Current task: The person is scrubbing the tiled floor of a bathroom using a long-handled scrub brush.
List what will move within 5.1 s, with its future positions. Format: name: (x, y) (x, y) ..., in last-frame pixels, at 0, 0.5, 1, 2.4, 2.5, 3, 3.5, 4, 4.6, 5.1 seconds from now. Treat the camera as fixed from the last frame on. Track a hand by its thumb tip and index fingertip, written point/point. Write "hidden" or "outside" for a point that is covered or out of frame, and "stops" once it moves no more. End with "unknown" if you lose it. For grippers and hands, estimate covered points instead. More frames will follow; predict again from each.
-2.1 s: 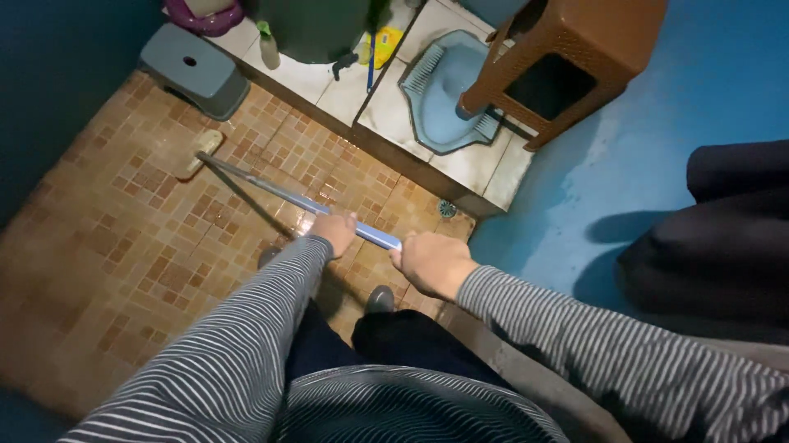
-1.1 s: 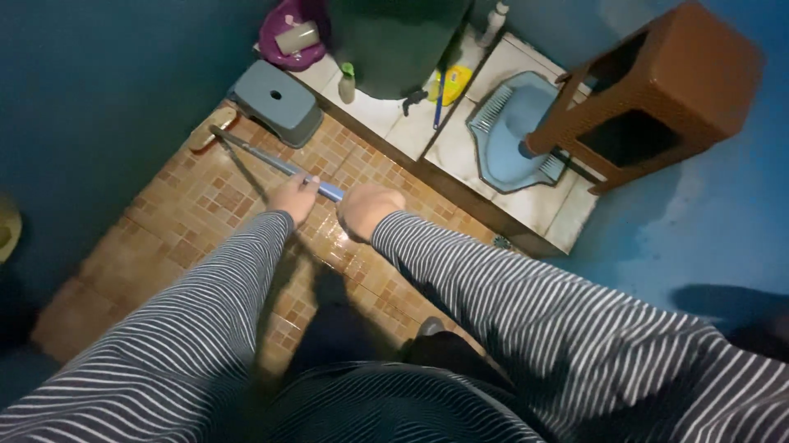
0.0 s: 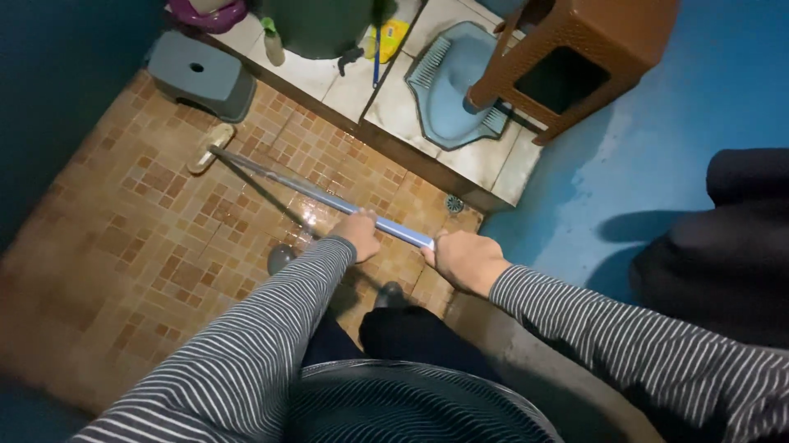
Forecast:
long-handled scrub brush: (314, 193) (246, 162) (197, 138) (289, 187) (276, 180) (170, 130) (243, 161) (282, 190) (168, 148) (202, 167)
left hand: (371, 234)/(369, 215) (306, 209)/(295, 178) (269, 183)/(254, 151) (347, 243)/(339, 207) (339, 241)/(323, 196) (233, 189)/(215, 142) (296, 220)/(292, 169) (329, 250)/(339, 214) (233, 170)/(230, 174) (267, 207)/(267, 192)
right hand: (422, 249)/(444, 250) (331, 208)/(357, 215) (275, 180)/(303, 193) (391, 239)/(411, 242) (371, 227)/(392, 230) (246, 165)/(272, 170) (346, 205)/(373, 210) (396, 248)/(420, 245) (249, 193)/(269, 197) (286, 217)/(310, 224)

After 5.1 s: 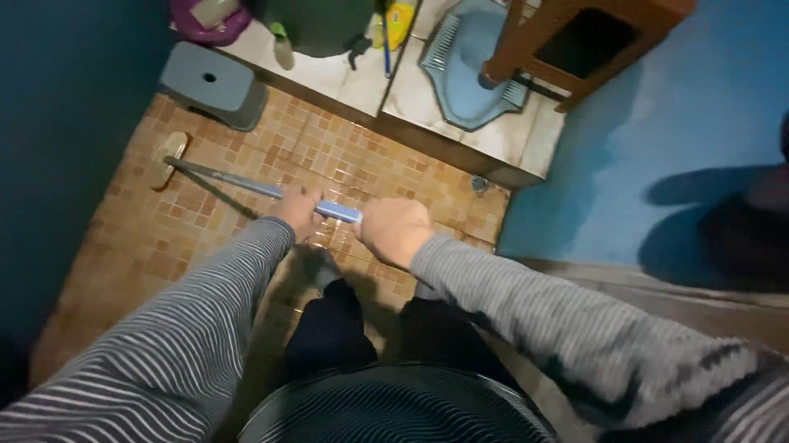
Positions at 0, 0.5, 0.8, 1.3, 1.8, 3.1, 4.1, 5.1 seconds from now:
long-handled scrub brush: (261, 188) (343, 215) (311, 197) (200, 145) (223, 148) (155, 130) (241, 142) (223, 147)
left hand: (321, 216)/(317, 202) (402, 244)/(399, 234) (364, 226)/(358, 217) (257, 181)/(258, 165) (279, 182)/(282, 166) (227, 172)/(227, 162) (323, 177)/(315, 165) (298, 182)/(293, 175)
right hand: (356, 227)/(376, 230) (459, 262)/(480, 275) (408, 229)/(411, 252) (273, 170)/(276, 189) (301, 170)/(306, 190) (239, 181)/(254, 180) (343, 173)/(357, 166) (318, 192)/(327, 186)

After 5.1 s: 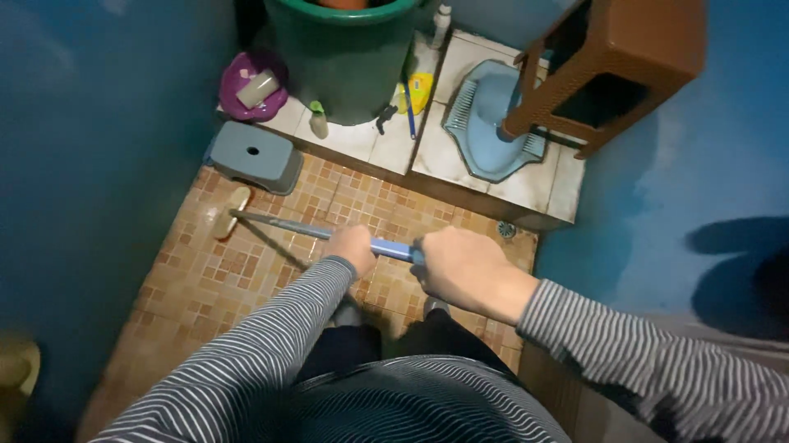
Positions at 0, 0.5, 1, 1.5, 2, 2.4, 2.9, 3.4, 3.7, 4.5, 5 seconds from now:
long-handled scrub brush: (314, 231) (254, 218) (296, 225) (352, 228) (270, 222) (291, 231) (394, 255) (328, 243) (281, 236) (374, 282) (413, 310)
left hand: (368, 253)/(362, 246) (308, 236)/(301, 227) (351, 240)/(345, 235) (411, 243)/(404, 236) (322, 236)/(318, 230) (343, 248)/(337, 243) (459, 272)/(449, 263) (388, 263)/(380, 251) (338, 252)/(336, 246) (422, 300)/(420, 294) (457, 317)/(452, 308)
right hand: (418, 276)/(422, 267) (339, 252)/(350, 250) (397, 263)/(400, 249) (472, 260)/(473, 243) (368, 253)/(371, 248) (391, 265)/(397, 255) (534, 286)/(549, 274) (448, 275)/(461, 277) (383, 273)/(390, 272) (505, 339)/(509, 334) (549, 358)/(549, 344)

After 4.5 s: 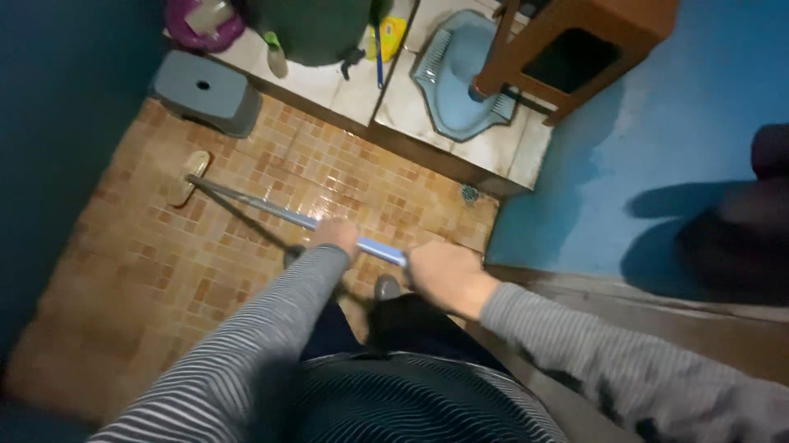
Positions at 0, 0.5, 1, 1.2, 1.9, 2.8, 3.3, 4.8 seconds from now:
long-handled scrub brush: (292, 217) (329, 247) (185, 224) (153, 216) (267, 262) (144, 250) (144, 262) (147, 329)
left hand: (350, 244)/(350, 238) (382, 262)/(380, 253) (264, 247)/(260, 230) (235, 241)/(236, 227) (360, 293)/(356, 282) (232, 269)/(237, 258) (229, 282)/(233, 272) (238, 338)/(240, 326)
right hand: (414, 278)/(421, 273) (451, 296)/(456, 284) (296, 261)/(304, 257) (256, 253)/(268, 247) (399, 303)/(408, 300) (244, 297)/(260, 285) (253, 309)/(262, 301) (258, 377)/(270, 365)

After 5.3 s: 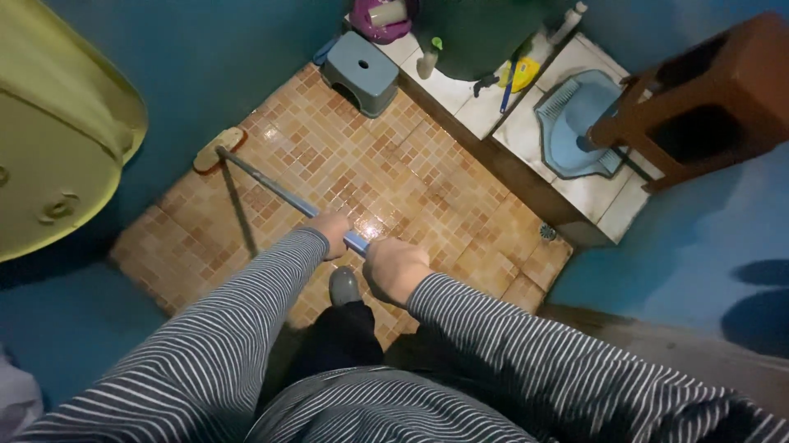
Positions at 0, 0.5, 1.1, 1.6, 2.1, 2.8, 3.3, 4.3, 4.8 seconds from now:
long-handled scrub brush: (293, 201) (325, 240) (331, 261) (300, 249) (309, 262) (330, 263) (285, 231) (298, 232) (331, 223)
left hand: (339, 246)/(344, 238) (375, 289)/(379, 280) (381, 295)/(378, 279) (349, 289)/(348, 267) (355, 281)/(353, 277) (386, 291)/(385, 290) (330, 253)/(329, 250) (341, 265)/(340, 260) (372, 268)/(368, 259)
right hand: (376, 268)/(380, 264) (418, 315)/(424, 310) (429, 343)/(434, 337) (390, 321)/(396, 317) (407, 332)/(410, 327) (437, 335)/(445, 332) (365, 297)/(376, 296) (362, 299)/(379, 307) (384, 291)/(411, 310)

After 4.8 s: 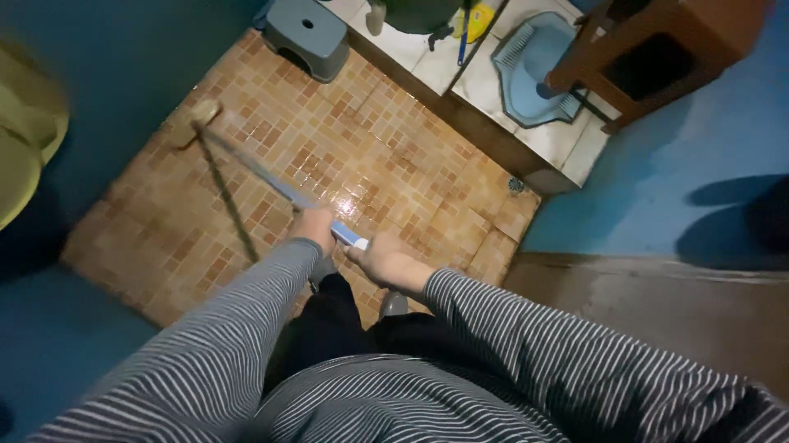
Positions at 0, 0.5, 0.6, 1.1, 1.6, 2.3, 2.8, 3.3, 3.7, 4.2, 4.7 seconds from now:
long-handled scrub brush: (281, 188) (291, 161) (281, 175) (255, 211) (284, 176) (251, 171) (231, 214) (219, 227) (248, 197) (288, 141) (252, 186)
left hand: (334, 232)/(329, 223) (337, 211)/(337, 199) (329, 216)/(328, 205) (309, 246)/(308, 234) (323, 227)/(326, 213) (296, 218)/(299, 202) (290, 251)/(278, 247) (275, 266)/(274, 252) (305, 231)/(302, 221) (322, 194)/(331, 180) (299, 226)/(295, 218)
right hand: (344, 251)/(374, 267) (354, 225)/(379, 242) (350, 232)/(376, 246) (333, 264)/(362, 278) (340, 241)/(364, 245) (323, 249)/(336, 255) (299, 294)/(312, 298) (302, 296)/(308, 281) (333, 257)/(349, 250) (349, 220)/(360, 228) (339, 251)/(354, 256)

